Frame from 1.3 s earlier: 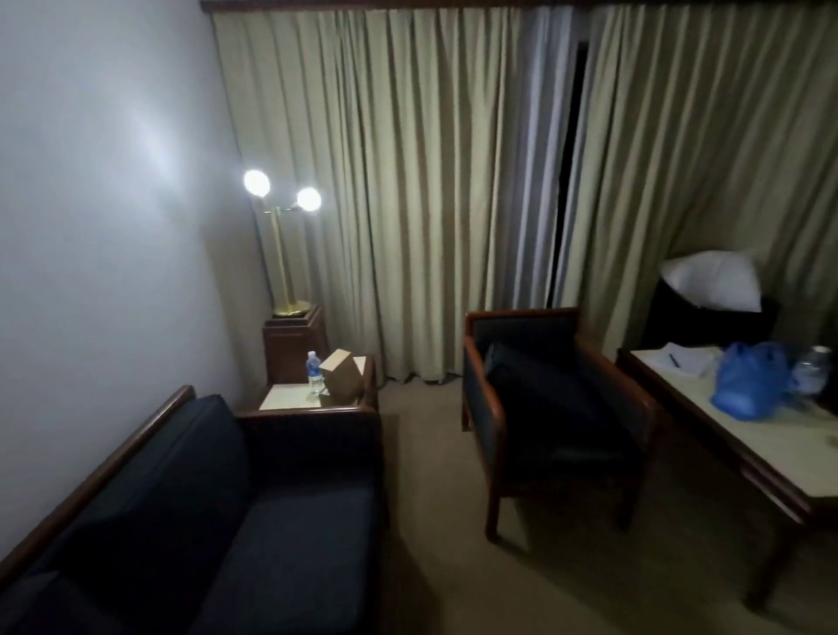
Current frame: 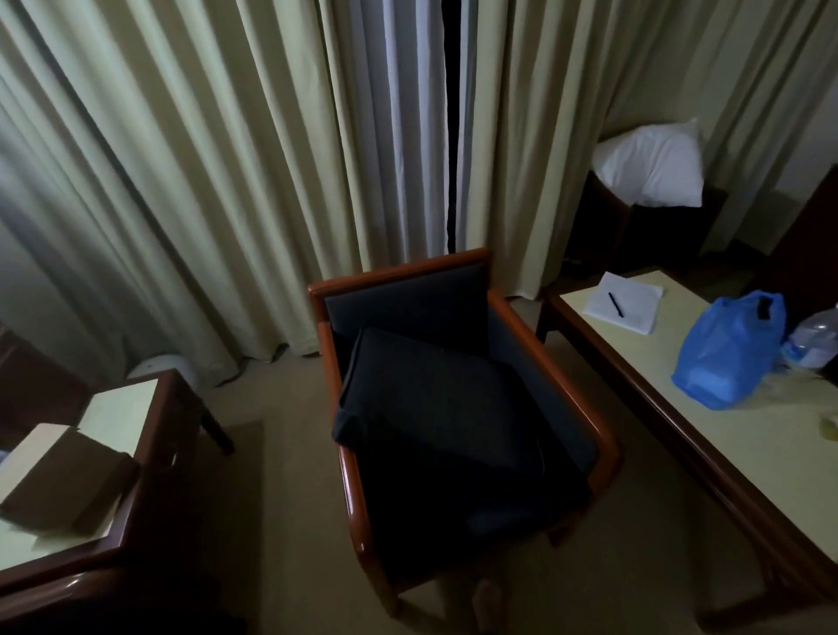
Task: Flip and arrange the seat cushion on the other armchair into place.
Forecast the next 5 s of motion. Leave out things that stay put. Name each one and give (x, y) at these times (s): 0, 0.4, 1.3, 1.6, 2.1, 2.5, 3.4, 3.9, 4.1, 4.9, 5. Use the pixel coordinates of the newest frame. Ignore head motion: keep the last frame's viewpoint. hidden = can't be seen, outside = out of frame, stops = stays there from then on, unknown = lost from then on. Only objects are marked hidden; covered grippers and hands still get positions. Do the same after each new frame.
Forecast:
dark square chair cushion: (440, 406) (440, 406) (435, 398) (453, 392) (449, 367) (443, 357) (439, 352) (429, 321) (429, 325) (422, 316) (422, 317)

